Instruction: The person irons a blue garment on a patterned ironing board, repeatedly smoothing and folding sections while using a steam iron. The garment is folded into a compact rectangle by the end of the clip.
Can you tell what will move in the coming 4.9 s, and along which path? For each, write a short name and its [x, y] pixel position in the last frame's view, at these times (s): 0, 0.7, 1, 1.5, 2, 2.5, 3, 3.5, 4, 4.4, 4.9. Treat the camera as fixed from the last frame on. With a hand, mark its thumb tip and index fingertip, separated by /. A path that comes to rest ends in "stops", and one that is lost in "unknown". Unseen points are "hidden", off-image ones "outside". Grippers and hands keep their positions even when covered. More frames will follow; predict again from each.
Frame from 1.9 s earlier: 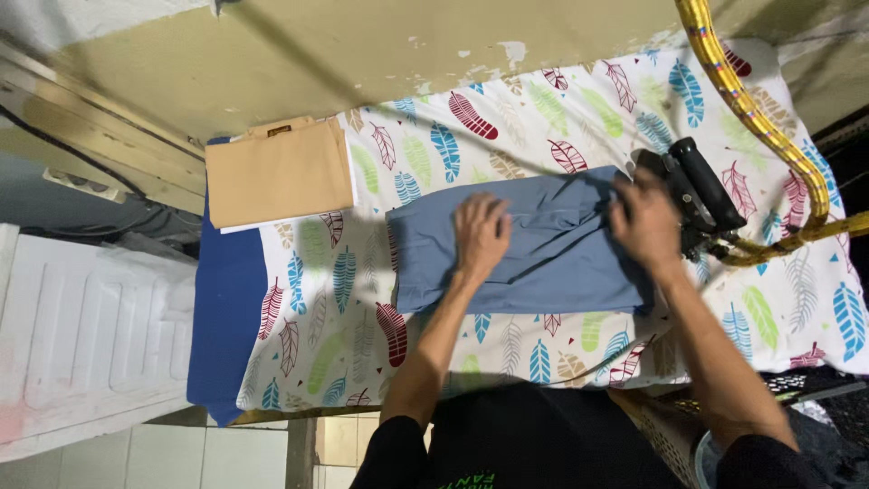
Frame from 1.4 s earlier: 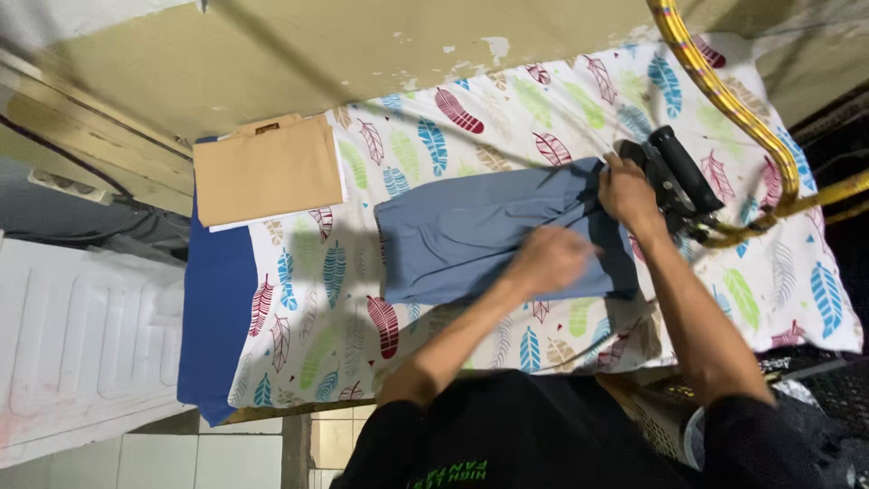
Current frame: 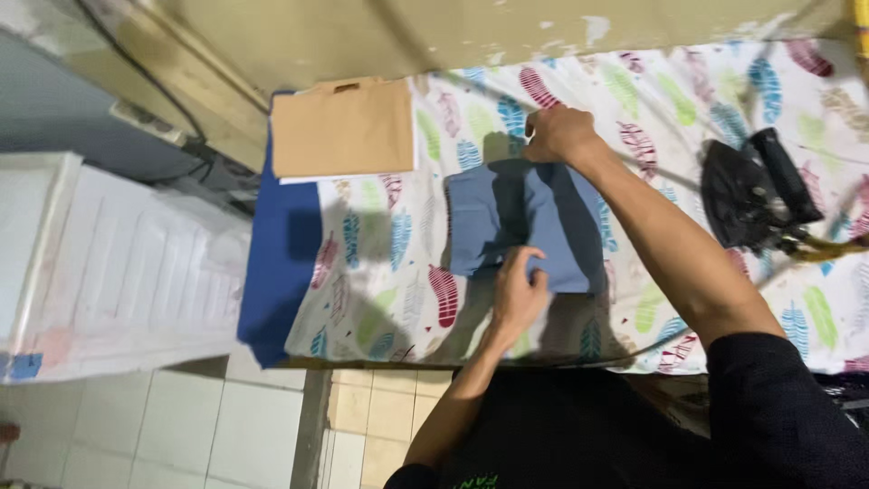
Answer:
blue garment: [523, 224] [508, 222] [518, 226] [518, 220] [519, 219] [511, 223] [522, 223] [521, 224] [565, 212] [608, 222] [607, 230]
left hand: [535, 265]/[538, 250] [483, 268]/[470, 244] [484, 249]/[463, 232] [474, 240]/[463, 240] [486, 243]/[475, 237] [468, 253]/[456, 248] [493, 188]/[463, 178] [481, 191]/[459, 185] [528, 176]/[506, 161] [562, 181]/[544, 177] [585, 172]/[584, 160]
right hand: [528, 151]/[531, 136] [554, 195]/[561, 181] [566, 224]/[580, 220] [565, 220]/[580, 217] [563, 222]/[570, 211] [548, 227]/[565, 219] [552, 208]/[567, 206] [554, 213]/[567, 201] [612, 208]/[617, 205] [656, 206]/[677, 193] [628, 174]/[635, 163]

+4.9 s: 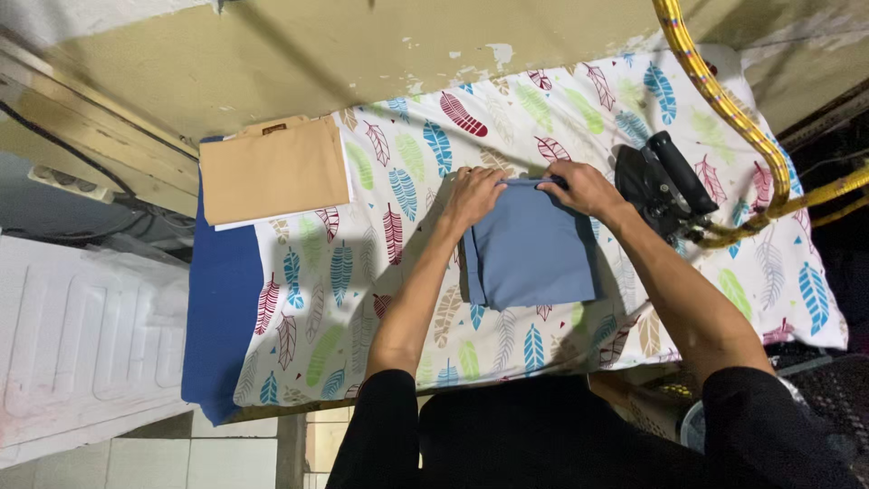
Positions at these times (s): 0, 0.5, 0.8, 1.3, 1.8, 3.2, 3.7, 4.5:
black steam iron: [660, 187] [660, 187] [660, 187] [655, 194] [565, 221] [540, 207] [542, 206] [513, 210]
left hand: [505, 191]/[504, 179] [519, 265]/[514, 237] [507, 280]/[503, 247] [501, 279]/[498, 250] [499, 278]/[498, 250] [496, 276]/[495, 252] stops
right hand: [541, 191]/[547, 180] [551, 243]/[563, 215] [560, 246]/[568, 220] [658, 188]/[671, 175] [584, 218]/[590, 188] [555, 197]/[555, 177] [564, 201]/[568, 186] [529, 202]/[530, 189]

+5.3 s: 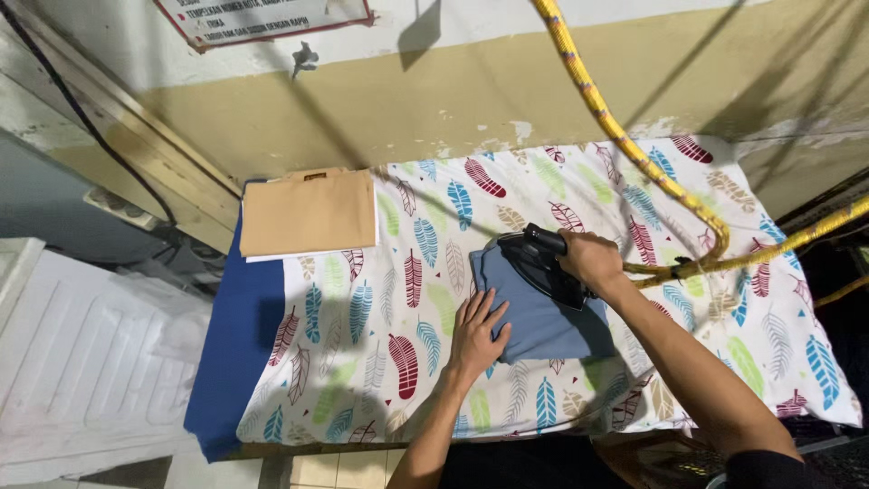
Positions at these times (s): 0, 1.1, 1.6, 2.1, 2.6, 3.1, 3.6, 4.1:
black steam iron: [547, 265] [563, 271] [570, 274] [570, 275] [576, 281] [572, 278] [569, 285] [577, 290]
left hand: [507, 324]/[505, 302] [505, 329]/[503, 306] [506, 329]/[503, 308] [509, 303]/[503, 281] [511, 264]/[510, 250] [503, 262]/[507, 252] stops
right hand: [560, 259]/[561, 240] [580, 268]/[580, 248] [592, 277]/[588, 259] [588, 270]/[589, 254] [590, 271]/[599, 262] [587, 268]/[591, 251] [580, 285]/[590, 282] [586, 283]/[599, 281]

